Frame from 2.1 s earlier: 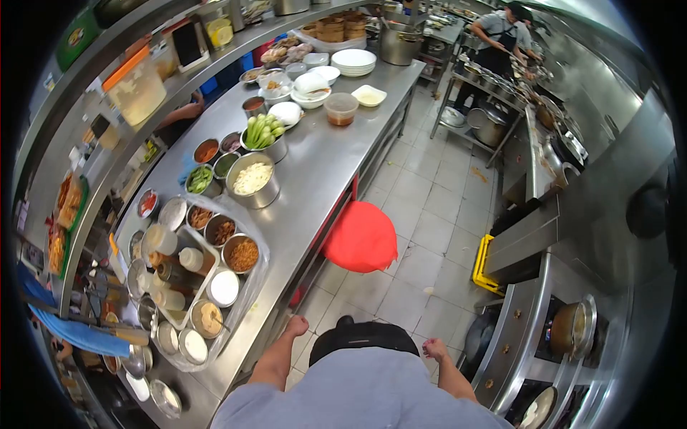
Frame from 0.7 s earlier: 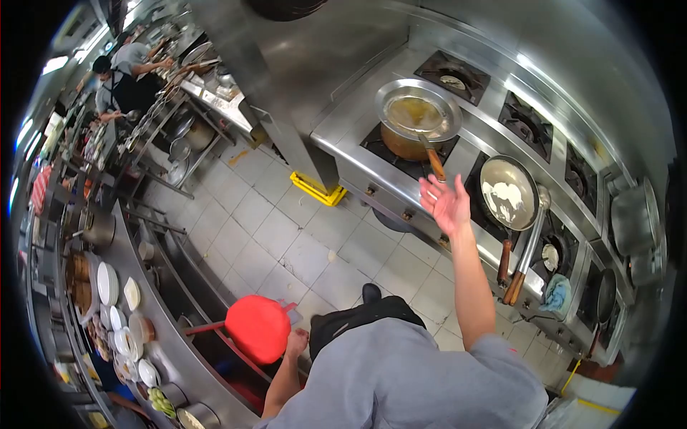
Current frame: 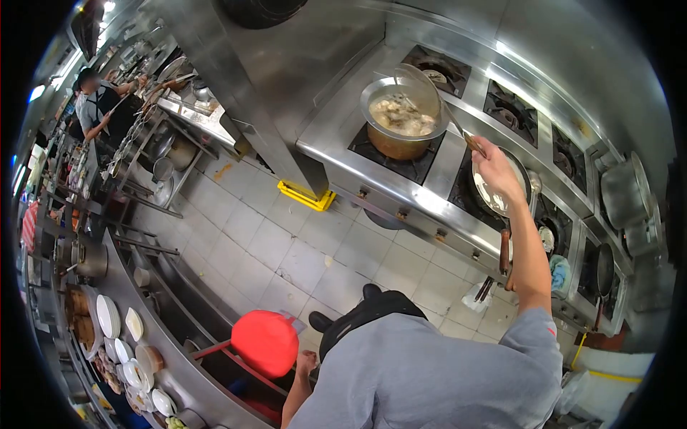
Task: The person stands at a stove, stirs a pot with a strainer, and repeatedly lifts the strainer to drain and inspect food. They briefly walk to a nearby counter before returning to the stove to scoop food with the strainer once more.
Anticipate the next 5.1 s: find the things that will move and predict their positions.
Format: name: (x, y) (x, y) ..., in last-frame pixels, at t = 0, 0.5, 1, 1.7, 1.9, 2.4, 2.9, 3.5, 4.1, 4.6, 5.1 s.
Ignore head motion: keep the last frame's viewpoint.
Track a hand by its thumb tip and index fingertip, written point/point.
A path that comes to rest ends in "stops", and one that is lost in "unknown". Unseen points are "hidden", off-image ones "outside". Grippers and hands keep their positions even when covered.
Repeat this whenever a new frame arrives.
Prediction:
wire mesh strainer with wooden handle: (421, 97) (418, 117) (404, 120) (409, 115) (412, 109) (412, 115) (417, 116) (425, 107) (423, 86) (406, 117) (423, 82)
right hand: (476, 153)/(475, 136) (463, 134)/(464, 139) (446, 146)/(443, 149) (462, 163)/(458, 156) (465, 161)/(461, 152) (464, 154)/(459, 155) (470, 158)/(466, 158) (467, 165)/(462, 160) (490, 153)/(487, 139) (490, 149)/(484, 136) (490, 151)/(488, 141)

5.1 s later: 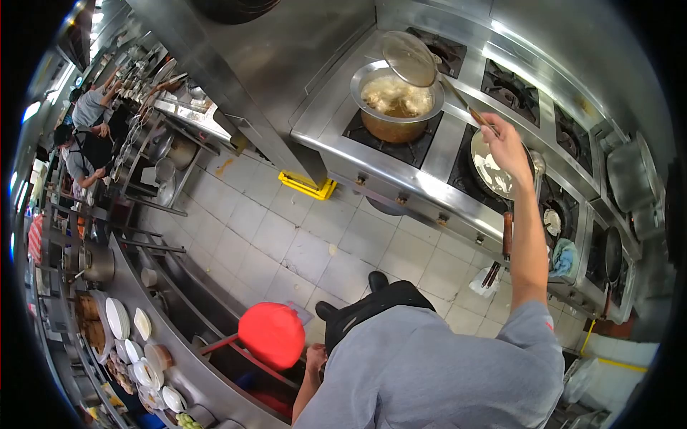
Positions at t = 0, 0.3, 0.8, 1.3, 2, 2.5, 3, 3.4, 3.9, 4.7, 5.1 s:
wire mesh strainer with wooden handle: (413, 62) (406, 88) (396, 97) stops
left hand: (324, 346)/(327, 345) (320, 340)/(322, 341) (299, 348)/(300, 346) (290, 354)/(291, 355) (317, 342)/(315, 340) (351, 369)/(348, 365) (361, 371)/(357, 367) (375, 363)/(370, 360) (387, 356)/(382, 350) (468, 299)/(466, 297) (485, 311)/(482, 309)
right hand: (485, 128)/(482, 118) (448, 147)/(443, 144) (393, 184)/(382, 190) (382, 335)/(393, 333) (397, 375)/(401, 378) (439, 393)/(438, 394) (432, 392)/(430, 393) (444, 394)/(442, 394) (456, 393)/(452, 392) (481, 386)/(477, 387) (454, 393)/(453, 391)

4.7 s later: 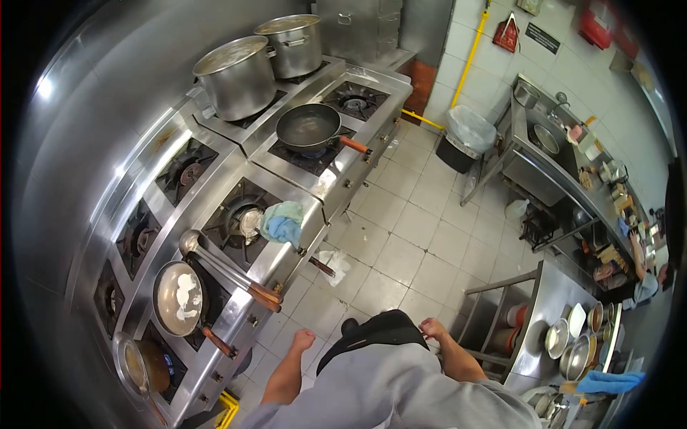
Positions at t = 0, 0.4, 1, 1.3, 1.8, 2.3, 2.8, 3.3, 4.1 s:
left hand: (313, 337)/(312, 337) (328, 320)/(327, 321) (374, 255)/(370, 257) (408, 231)/(405, 232) (413, 221)/(408, 222) (438, 174)/(436, 176) (424, 208)/(422, 211) (468, 261)/(466, 265) (447, 311)/(447, 312)
right hand: (419, 325)/(420, 326) (425, 345)/(424, 344) (466, 266)/(464, 268) (477, 283)/(474, 285) (463, 299)/(462, 300) (499, 228)/(495, 228) (505, 223)/(506, 224) (502, 200)/(504, 202) (458, 213)/(459, 214)

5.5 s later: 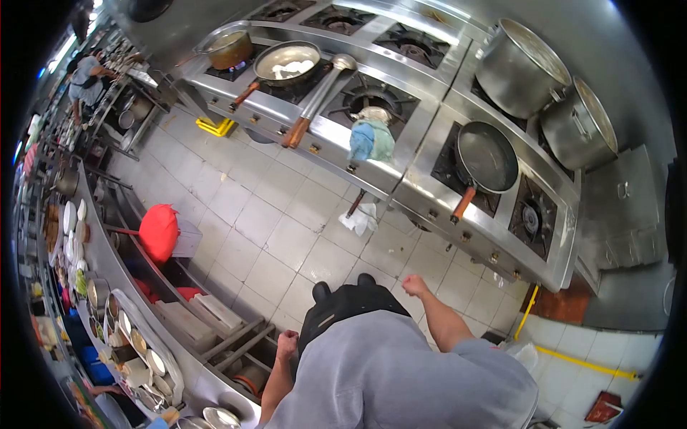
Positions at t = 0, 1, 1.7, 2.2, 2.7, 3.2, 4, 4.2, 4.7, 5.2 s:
wire mesh strainer with wooden handle: (218, 43) (218, 43) (218, 43) (218, 43) (218, 43) (218, 43) (217, 43) (217, 36) (233, 41) (222, 41)
left hand: (297, 336)/(298, 335) (295, 328)/(296, 327) (298, 348)/(297, 347) (256, 341)/(258, 340) (244, 330)/(247, 330) (199, 287)/(202, 285) (171, 227)/(173, 228) (160, 218)/(161, 217) (172, 211)/(174, 210) (169, 215)/(171, 215)
right hand: (405, 285)/(404, 288) (404, 295)/(403, 296) (394, 279)/(393, 281) (303, 289)/(317, 292) (276, 267)/(294, 277) (223, 178)/(225, 180) (194, 52)/(194, 53) (200, 49)/(204, 49) (225, 42)/(226, 37) (210, 42)/(211, 42)

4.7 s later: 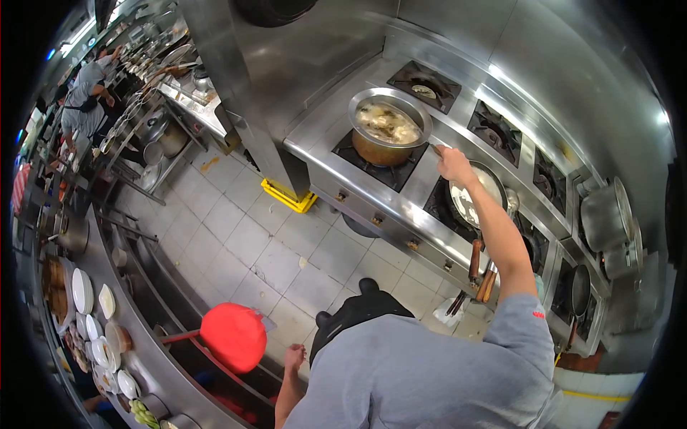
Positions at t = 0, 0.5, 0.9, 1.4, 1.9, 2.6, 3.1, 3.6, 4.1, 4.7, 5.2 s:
wire mesh strainer with wooden handle: (399, 128) (393, 126) (395, 118) (396, 111) (392, 121) (410, 126) (391, 126) (390, 121) (392, 117) (404, 124) (388, 129)
left hand: (301, 348)/(303, 347) (309, 361)/(311, 360) (301, 352)/(303, 351) (302, 349)/(303, 348) (304, 345)/(306, 344) (307, 351)/(308, 348) (310, 354)/(311, 352) (308, 351)/(310, 349) (308, 348)/(309, 347) (306, 348)/(306, 346) (315, 361)/(316, 360)
right hand: (444, 159)/(439, 146) (432, 155)/(434, 155) (437, 171)/(432, 169) (441, 184)/(440, 174) (455, 177)/(452, 161) (450, 137)/(450, 141) (434, 156)/(430, 156) (439, 171)/(439, 160) (458, 174)/(454, 159) (440, 136)/(444, 140) (431, 150)/(427, 149)

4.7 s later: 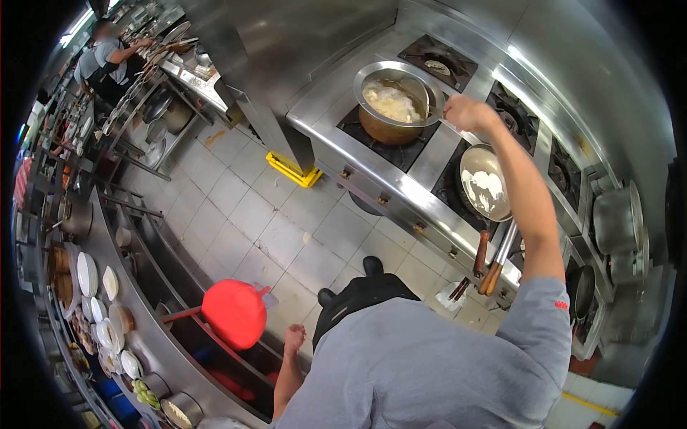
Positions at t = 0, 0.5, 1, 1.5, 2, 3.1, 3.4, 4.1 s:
wire mesh strainer with wooden handle: (414, 101) (395, 104) (404, 103) (406, 100) (408, 89) (400, 105) (404, 101) (416, 94)
left hand: (303, 329)/(304, 327) (312, 343)/(313, 342) (302, 330)/(303, 328) (303, 333)/(304, 331) (305, 332)/(306, 330) (310, 341)/(310, 340) (303, 334)/(304, 333) (307, 335)/(307, 334)
right hand: (452, 118)/(456, 122) (441, 131)/(437, 130) (449, 142)/(445, 136) (460, 120)/(458, 120) (476, 130)/(474, 119) (439, 134)/(440, 138) (446, 144)/(444, 145) (443, 155)/(444, 145)

